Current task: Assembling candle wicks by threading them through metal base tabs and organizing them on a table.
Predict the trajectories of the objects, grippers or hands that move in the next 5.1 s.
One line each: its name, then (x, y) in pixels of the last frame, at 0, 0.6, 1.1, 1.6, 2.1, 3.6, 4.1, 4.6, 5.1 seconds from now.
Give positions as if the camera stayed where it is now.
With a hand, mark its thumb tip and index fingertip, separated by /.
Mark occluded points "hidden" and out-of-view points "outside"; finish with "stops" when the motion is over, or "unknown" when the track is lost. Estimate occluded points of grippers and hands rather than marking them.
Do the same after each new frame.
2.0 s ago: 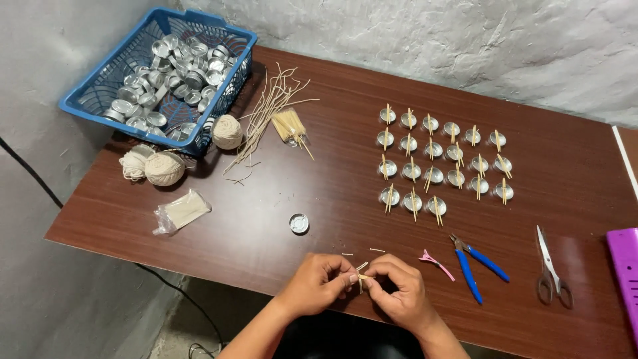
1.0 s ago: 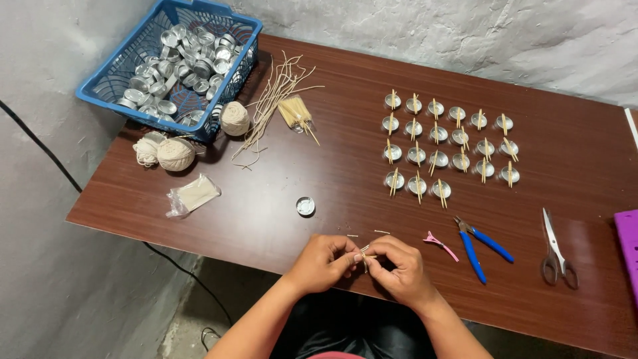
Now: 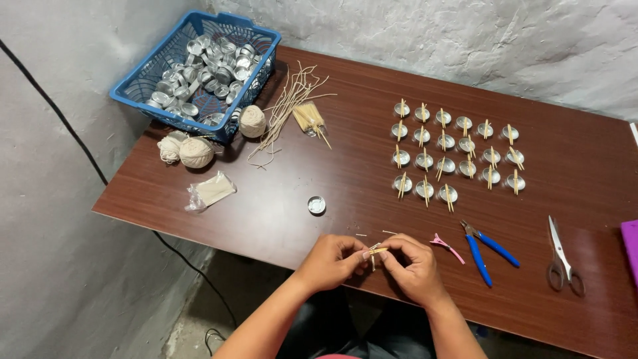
wooden stick holder with wick: (376, 251) (362, 235) (336, 205) (321, 201) (316, 203) (481, 196) (478, 197) stops
aluminum tealight cup: (316, 205) (316, 205) (316, 205) (316, 204) (316, 204) (478, 199) (473, 199) stops
left hand: (370, 253)/(371, 262) (360, 244)/(365, 240) (308, 222)/(301, 190) (316, 219)/(303, 183) (315, 217)/(304, 184) (296, 221)/(302, 197) stops
right hand: (380, 251)/(378, 249) (359, 251)/(357, 257) (342, 219)/(339, 221) (327, 214)/(327, 220) (322, 215)/(325, 225) (473, 205)/(488, 195) (464, 199)/(482, 191) (472, 210)/(487, 199) (472, 210)/(476, 208)

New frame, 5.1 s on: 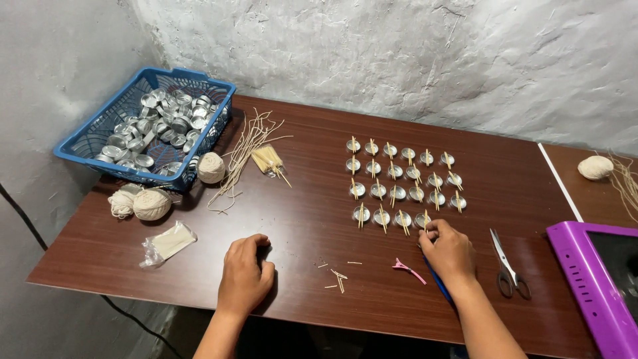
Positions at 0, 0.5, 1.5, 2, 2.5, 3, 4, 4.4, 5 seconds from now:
left hand: (262, 264)/(265, 242) (264, 263)/(266, 243) (263, 263)/(267, 243) (264, 262)/(267, 243) (263, 263)/(267, 243) (263, 263)/(266, 244) (263, 264)/(267, 244) (264, 264)/(268, 244) (287, 261)/(285, 245)
right hand: (424, 233)/(428, 231) (420, 233)/(424, 231) (420, 235)/(435, 228) (426, 238)/(440, 226) (413, 223)/(426, 212) (415, 225)/(430, 211) (416, 226)/(431, 213) (429, 269)/(435, 258) (397, 294)/(397, 298)

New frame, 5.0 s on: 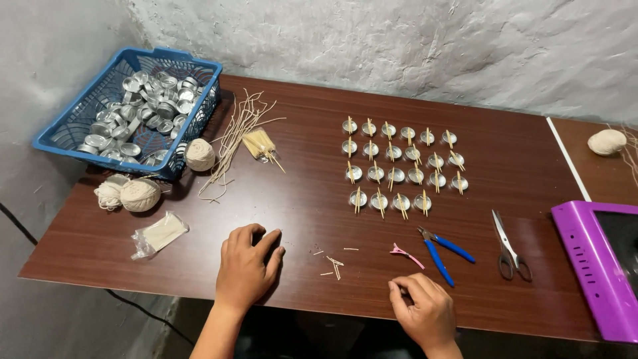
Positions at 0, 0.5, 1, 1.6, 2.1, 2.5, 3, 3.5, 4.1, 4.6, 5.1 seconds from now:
pink clip: (406, 254) (406, 254) (406, 254) (406, 254) (406, 254) (406, 254) (406, 254) (406, 254) (359, 320) (340, 311) (337, 315)
left hand: (280, 250)/(278, 235) (280, 250)/(274, 236) (280, 250)/(274, 237) (280, 250)/(275, 237) (279, 251)/(274, 237) (281, 250)/(274, 237) (280, 248)/(273, 235) (277, 249)/(274, 238) (356, 333)/(361, 306) (352, 318)/(345, 297) (350, 320)/(339, 322)
right hand: (394, 282)/(394, 286) (396, 282)/(395, 287) (396, 283)/(395, 288) (396, 283)/(394, 287) (395, 280)/(393, 285) (396, 283)/(393, 286) (397, 279)/(394, 284) (408, 266)/(416, 247) (361, 331)/(355, 321) (353, 322)/(354, 324) (366, 311)/(365, 316)

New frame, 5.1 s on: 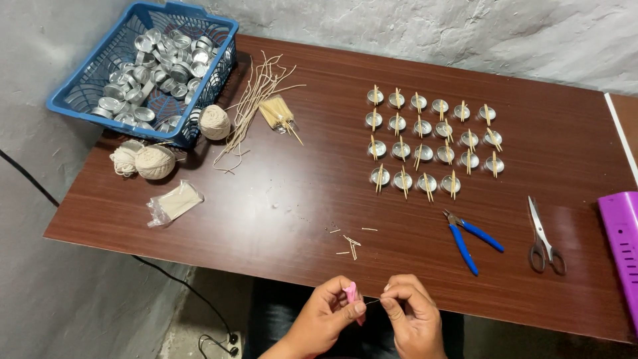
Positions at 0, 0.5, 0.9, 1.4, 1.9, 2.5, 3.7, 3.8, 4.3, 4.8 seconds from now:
pink clip: (353, 297) (353, 298) (330, 275) (325, 269) (341, 271) (356, 273) (359, 276) stops
blue-handled cutting pliers: (467, 235) (467, 235) (467, 235) (463, 229) (430, 280) (397, 298) (398, 301) stops
thin wire piece: (373, 301) (380, 295) (369, 254) (374, 253) (380, 252) (395, 255) (400, 257) (398, 256) hidden hidden
left hand: (366, 305)/(355, 305) (364, 305)/(359, 307) (338, 278)/(336, 289) (334, 271)/(335, 282) (350, 277)/(345, 282) (365, 280)/(360, 283) (369, 282)/(366, 286) (368, 280)/(363, 286) (368, 284)/(364, 290) (369, 284)/(364, 292)
right hand: (384, 297)/(382, 301) (399, 287)/(397, 293) (528, 252)/(539, 236) (467, 255)/(481, 229) (437, 296)/(422, 296) (402, 309)/(400, 318) (403, 318)/(398, 320) (402, 317)/(400, 321) (398, 322)/(403, 327) (398, 323)/(403, 323)

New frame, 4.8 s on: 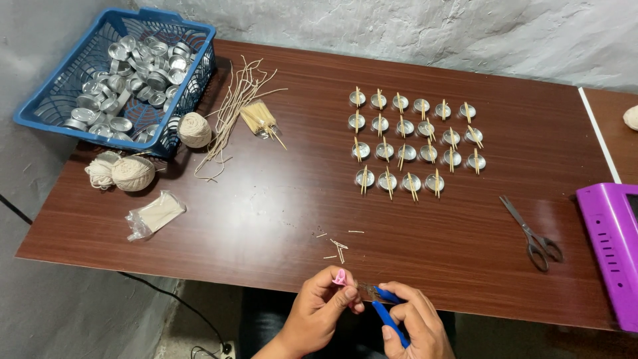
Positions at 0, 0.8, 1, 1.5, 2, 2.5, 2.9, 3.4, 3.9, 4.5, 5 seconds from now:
pink clip: (343, 281) (348, 261) (354, 247) (357, 251) (351, 254) (373, 287) (368, 295) (366, 301) (363, 302) (353, 297) (342, 284)
blue-handled cutting pliers: (385, 304) (387, 294) (388, 280) (388, 275) (414, 267) (412, 292) (410, 297) (417, 299) (422, 294) (428, 290) (428, 291)
thin wire piece: hidden hidden hidden hidden hidden hidden hidden (387, 307) (386, 303) (387, 297) (367, 278)
left hand: (355, 287)/(351, 294) (359, 270)/(354, 272) (362, 254)/(361, 261) (353, 257)/(359, 256) (357, 257)/(356, 260) (376, 297)/(382, 288) (381, 316)/(370, 296) (382, 321)/(371, 310) (372, 318)/(363, 306) (365, 308)/(354, 300) (353, 287)/(350, 294)
right hand: (385, 324)/(391, 324) (390, 307)/(391, 305) (391, 291)/(394, 290) (391, 286)/(392, 277) (423, 274)/(412, 283) (391, 301)/(389, 281) (389, 301)/(386, 304) (396, 303)/(392, 308) (400, 297)/(395, 301) (406, 291)/(402, 295) (409, 297)/(406, 281)

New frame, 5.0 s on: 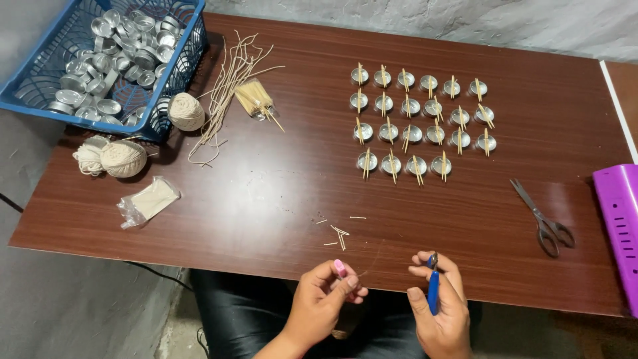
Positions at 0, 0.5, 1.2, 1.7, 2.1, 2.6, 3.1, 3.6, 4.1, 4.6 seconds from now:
pink clip: (343, 273) (344, 265) (353, 263) (360, 253) (350, 248) (353, 251) (347, 258) (379, 291) stops
blue-handled cutting pliers: (433, 280) (393, 301) (395, 303) (397, 284) (408, 274) (428, 276) (441, 275) (424, 299) (427, 293) (441, 290)
thin wire piece: (370, 267) (386, 251) (401, 259) hidden hidden hidden (412, 228) stops
left hand: (355, 277)/(352, 283) (359, 268)/(359, 276) (368, 268)/(368, 276) (371, 259)/(371, 266) (364, 252)/(362, 259) (366, 257)/(366, 263) (360, 263)/(360, 268) (392, 299)/(386, 299) (390, 306)/(374, 295) (389, 311)/(376, 298)
right hand: (414, 287)/(410, 270) (381, 311)/(376, 313) (384, 310)/(379, 305) (390, 290)/(392, 296) (403, 284)/(395, 293) (418, 290)/(401, 293) (439, 296)/(420, 290) (399, 307)/(392, 291) (406, 297)/(402, 300) (421, 293)/(415, 298)

